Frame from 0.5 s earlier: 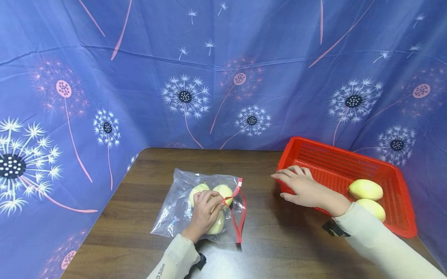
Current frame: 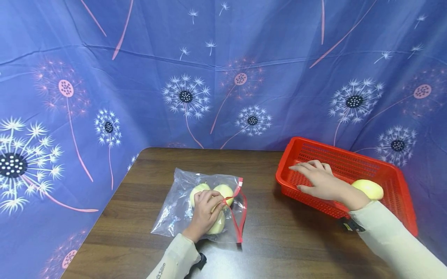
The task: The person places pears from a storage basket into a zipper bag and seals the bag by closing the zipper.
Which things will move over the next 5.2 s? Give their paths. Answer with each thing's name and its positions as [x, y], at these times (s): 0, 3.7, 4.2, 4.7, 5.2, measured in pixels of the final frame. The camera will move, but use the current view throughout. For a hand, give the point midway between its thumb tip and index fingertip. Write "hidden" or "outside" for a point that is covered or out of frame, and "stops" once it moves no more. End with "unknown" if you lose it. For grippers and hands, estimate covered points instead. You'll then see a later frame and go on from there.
yellow pear: [369, 189] [358, 187] [352, 186] [354, 181] [350, 172]
right hand: [299, 179] [364, 188] [356, 186] [361, 182] [358, 174]

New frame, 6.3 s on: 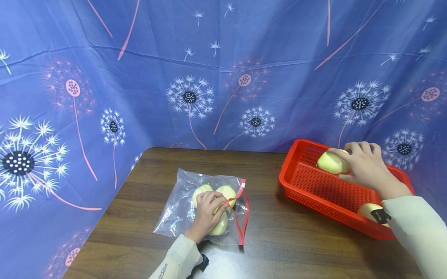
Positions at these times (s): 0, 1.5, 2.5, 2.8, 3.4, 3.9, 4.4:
yellow pear: [333, 162] [289, 191] [264, 214] [259, 214] [250, 212] [243, 213] [240, 212]
right hand: [340, 166] [297, 194] [270, 217] [264, 217] [253, 216] [245, 216] [244, 214]

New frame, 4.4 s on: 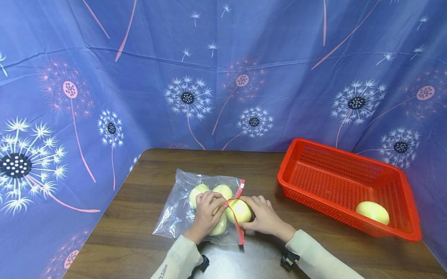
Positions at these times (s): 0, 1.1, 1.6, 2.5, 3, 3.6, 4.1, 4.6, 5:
yellow pear: [239, 212] [237, 210] [234, 206] [227, 198] stops
right hand: [243, 214] [245, 214] [245, 214] [241, 218] [249, 217] [265, 216] [275, 211] [290, 204] [301, 201]

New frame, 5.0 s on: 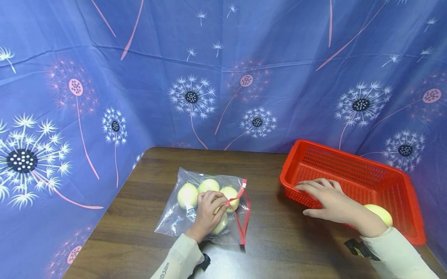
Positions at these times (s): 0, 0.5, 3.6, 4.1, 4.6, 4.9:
yellow pear: [379, 215] hidden [368, 207] [364, 198] [355, 187] [345, 182]
right hand: [304, 202] [321, 194] [377, 208] [373, 199] [361, 189] [351, 185]

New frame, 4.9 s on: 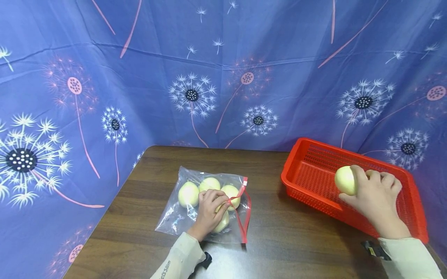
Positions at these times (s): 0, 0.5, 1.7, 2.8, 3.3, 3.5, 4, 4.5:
yellow pear: [347, 181] [328, 183] [285, 203] [257, 210] [250, 210] [250, 210] [244, 211] [242, 211]
right hand: [353, 184] [335, 185] [290, 207] [262, 214] [255, 213] [254, 213] [248, 214] [246, 213]

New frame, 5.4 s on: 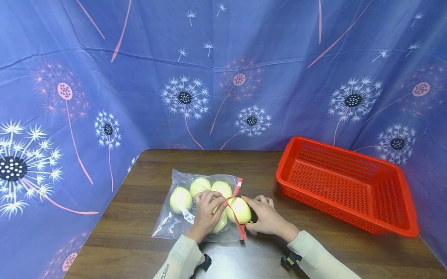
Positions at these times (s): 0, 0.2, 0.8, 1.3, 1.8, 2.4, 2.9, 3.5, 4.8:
yellow pear: [239, 210] [238, 210] [236, 209] [234, 207] stops
right hand: [247, 213] [247, 213] [244, 212] [240, 210] [238, 209] [235, 213] [237, 212] [245, 208] [247, 200]

